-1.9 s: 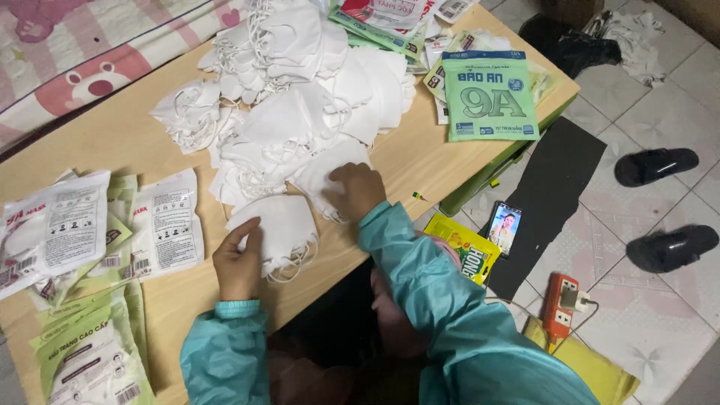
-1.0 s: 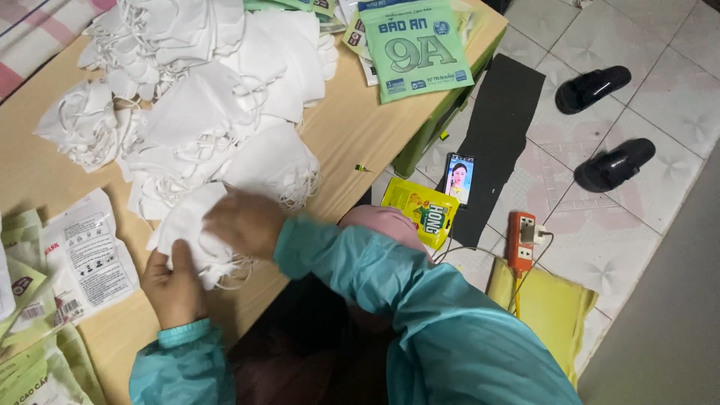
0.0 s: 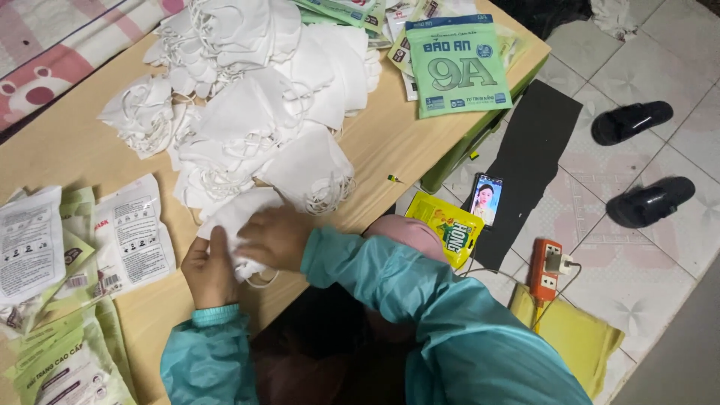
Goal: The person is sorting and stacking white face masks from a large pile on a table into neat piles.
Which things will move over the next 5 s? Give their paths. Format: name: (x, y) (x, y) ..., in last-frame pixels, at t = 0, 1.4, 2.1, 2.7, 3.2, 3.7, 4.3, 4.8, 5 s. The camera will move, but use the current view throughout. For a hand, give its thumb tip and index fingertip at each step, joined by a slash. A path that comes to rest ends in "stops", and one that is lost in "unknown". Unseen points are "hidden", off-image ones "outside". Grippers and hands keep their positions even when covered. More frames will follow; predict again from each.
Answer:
stack of white face masks: (238, 225) (248, 238) (251, 228) (241, 225) (243, 227) (243, 227) (237, 218) stops
white face mask: (308, 166) (252, 216) hidden hidden hidden hidden hidden hidden hidden
white face mask: hidden hidden (306, 157) (247, 209) hidden hidden hidden hidden hidden
left hand: (215, 225)/(219, 223) (217, 223)/(222, 222) (217, 228)/(211, 224) (201, 227)/(211, 218) (209, 238)/(187, 217) (210, 237)/(203, 220) (200, 222)/(185, 218) (206, 229)/(176, 207) (206, 233)/(198, 214)
right hand: (237, 252)/(239, 236) (262, 226)/(263, 220) (299, 187)/(296, 180) (246, 239)/(251, 234) (307, 169)/(314, 138) (293, 150)/(295, 140) (280, 156)/(285, 130) (311, 150)/(311, 136) (310, 147)/(300, 135)

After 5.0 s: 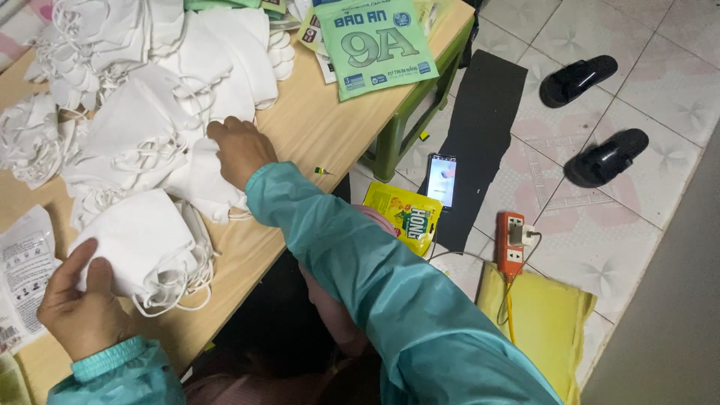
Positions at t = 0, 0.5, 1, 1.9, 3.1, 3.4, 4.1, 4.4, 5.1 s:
stack of white face masks: (142, 245) (148, 267) (159, 257) (157, 255) (166, 238) (164, 240) (166, 239) (162, 260) (183, 241)
white face mask: (208, 174) (148, 195) (147, 216) (137, 223) hidden hidden hidden hidden hidden
white face mask: hidden hidden hidden hidden (217, 173) (218, 176) (189, 155) (166, 214) hidden
left hand: (103, 264)/(90, 244) (77, 264)/(88, 256) (39, 254)/(97, 236) (50, 250)/(89, 213) (124, 244)/(116, 230) (128, 245)/(124, 230) (122, 249)/(128, 230) (72, 234)/(122, 224) (141, 236)/(134, 233)
right hand: (227, 150)/(213, 138) (167, 156)/(172, 136) (162, 171)/(172, 171) (151, 181)/(159, 158) (228, 167)/(225, 141) (228, 151)/(230, 150) (209, 110)/(205, 110) (171, 172)/(168, 170) (226, 151)/(223, 104)

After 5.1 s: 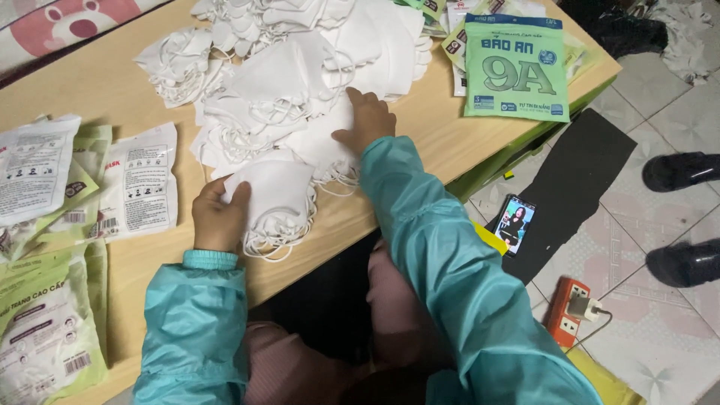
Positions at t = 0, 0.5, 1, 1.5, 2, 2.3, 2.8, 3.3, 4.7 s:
white face mask: (324, 141) (306, 124) (266, 174) hidden hidden hidden hidden hidden hidden
white face mask: hidden hidden hidden (324, 144) (327, 123) (292, 157) (274, 169) (280, 177) (274, 180)
left hand: (244, 184)/(237, 179) (221, 177)/(223, 171) (253, 179)/(234, 165) (248, 184)/(188, 143) (242, 178)/(246, 170) (251, 172)/(256, 168) (241, 179)/(248, 176) (240, 178)/(241, 178) (217, 166)/(226, 172)
right hand: (338, 133)/(351, 90) (333, 90)/(337, 87) (288, 138)/(293, 126) (345, 130)/(351, 113) (357, 82)/(362, 81) (318, 112)/(319, 105) (283, 139)/(289, 109) (288, 170)/(288, 142) (305, 156)/(304, 149)

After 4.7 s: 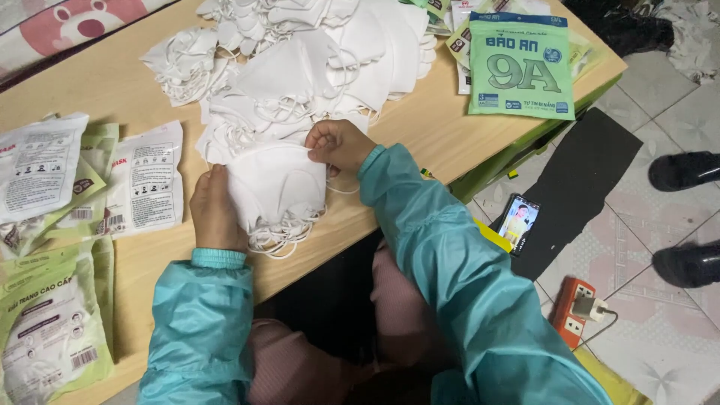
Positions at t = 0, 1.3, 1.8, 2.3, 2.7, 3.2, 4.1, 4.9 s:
stack of white face masks: (277, 202) (279, 196) (273, 194) (263, 204) (258, 195) (255, 191) (267, 191) (199, 167)
white face mask: hidden (317, 147) (311, 145) (249, 186) hidden hidden hidden hidden
white face mask: hidden hidden hidden hidden hidden (301, 145) (268, 144) hidden
left hand: (221, 166)/(230, 172) (251, 187)/(250, 170) (244, 187)/(245, 173) (240, 173)/(233, 193) (220, 177)/(205, 170) (215, 177)/(213, 175) (185, 162)/(218, 156) (176, 187)/(161, 160)
right hand: (308, 156)/(307, 149) (334, 139)/(335, 123) (340, 146)/(337, 136) (270, 175)/(264, 174) (333, 151)/(321, 138) (328, 151)/(320, 141) (298, 127)/(286, 113) (270, 221)/(253, 214)

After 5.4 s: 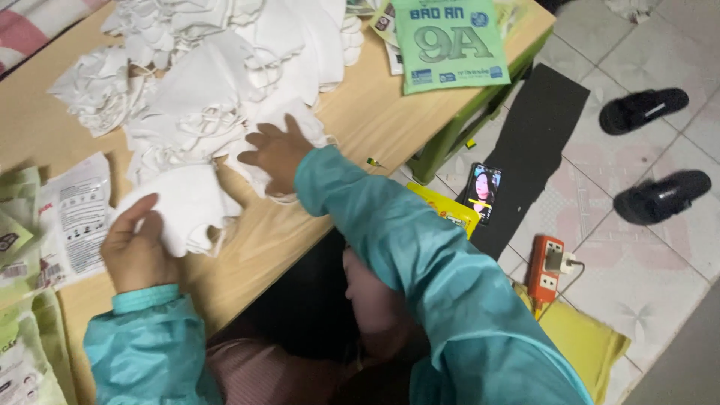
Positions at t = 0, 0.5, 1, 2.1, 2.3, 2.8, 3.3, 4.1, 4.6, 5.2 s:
stack of white face masks: (186, 206) (208, 210) (208, 210) (203, 204) (203, 204) (196, 203) (208, 212) (207, 208) (207, 207) (201, 216)
bunch of white face masks: (281, 146) (249, 142) stops
white face mask: hidden hidden hidden (265, 142) (265, 142) (222, 108) (196, 196) hidden hidden hidden
white face mask: hidden hidden hidden hidden hidden hidden hidden hidden (252, 147) (195, 196)
left hand: (160, 215)/(150, 197) (183, 210)/(179, 194) (179, 208)/(178, 193) (175, 208)/(169, 190) (176, 208)/(173, 192) (155, 194)/(167, 194) (175, 199)/(171, 198) (176, 209)/(173, 195) (174, 208)/(169, 195) (129, 185)/(170, 187)
right hand: (272, 192)/(239, 159) (287, 125)/(292, 96) (275, 87)/(275, 84) (278, 132)/(284, 107) (278, 132)/(285, 117) (231, 91)/(240, 88) (196, 154)/(206, 137) (253, 134)/(266, 125) (245, 184)/(246, 142) (198, 166)/(188, 159)

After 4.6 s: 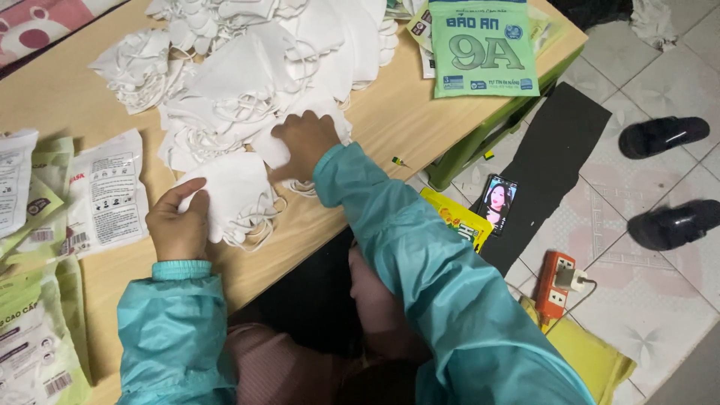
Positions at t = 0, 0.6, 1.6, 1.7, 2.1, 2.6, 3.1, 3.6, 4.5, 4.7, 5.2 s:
stack of white face masks: (231, 196) (228, 203) (236, 202) (228, 205) (231, 195) (249, 197) (250, 190) (251, 200) (233, 183) (227, 183) (227, 187)
white face mask: (281, 141) (224, 183) hidden hidden hidden hidden hidden hidden hidden hidden hidden
white face mask: hidden hidden (237, 156) (218, 168) (217, 178) (245, 183) hidden hidden hidden hidden hidden
white face mask: hidden hidden hidden hidden hidden hidden (257, 98) (239, 166) (227, 166) hidden hidden
left hand: (199, 194)/(197, 180) (166, 166)/(201, 172) (186, 172)/(203, 177) (173, 170)/(200, 180) (188, 183)/(196, 182) (212, 184)/(218, 182) (224, 190)/(225, 196) (225, 194)/(227, 191) (214, 188)/(191, 164) (208, 191)/(197, 175) (206, 192)/(199, 179)
right hand: (271, 176)/(275, 135) (230, 154)/(220, 147) (246, 141)/(244, 133) (228, 169)/(218, 159) (238, 152)/(235, 137) (254, 137)/(252, 129) (310, 71)/(305, 68) (263, 118)/(264, 125) (227, 152)/(236, 119) (248, 140)/(249, 114) (298, 153)/(293, 143)

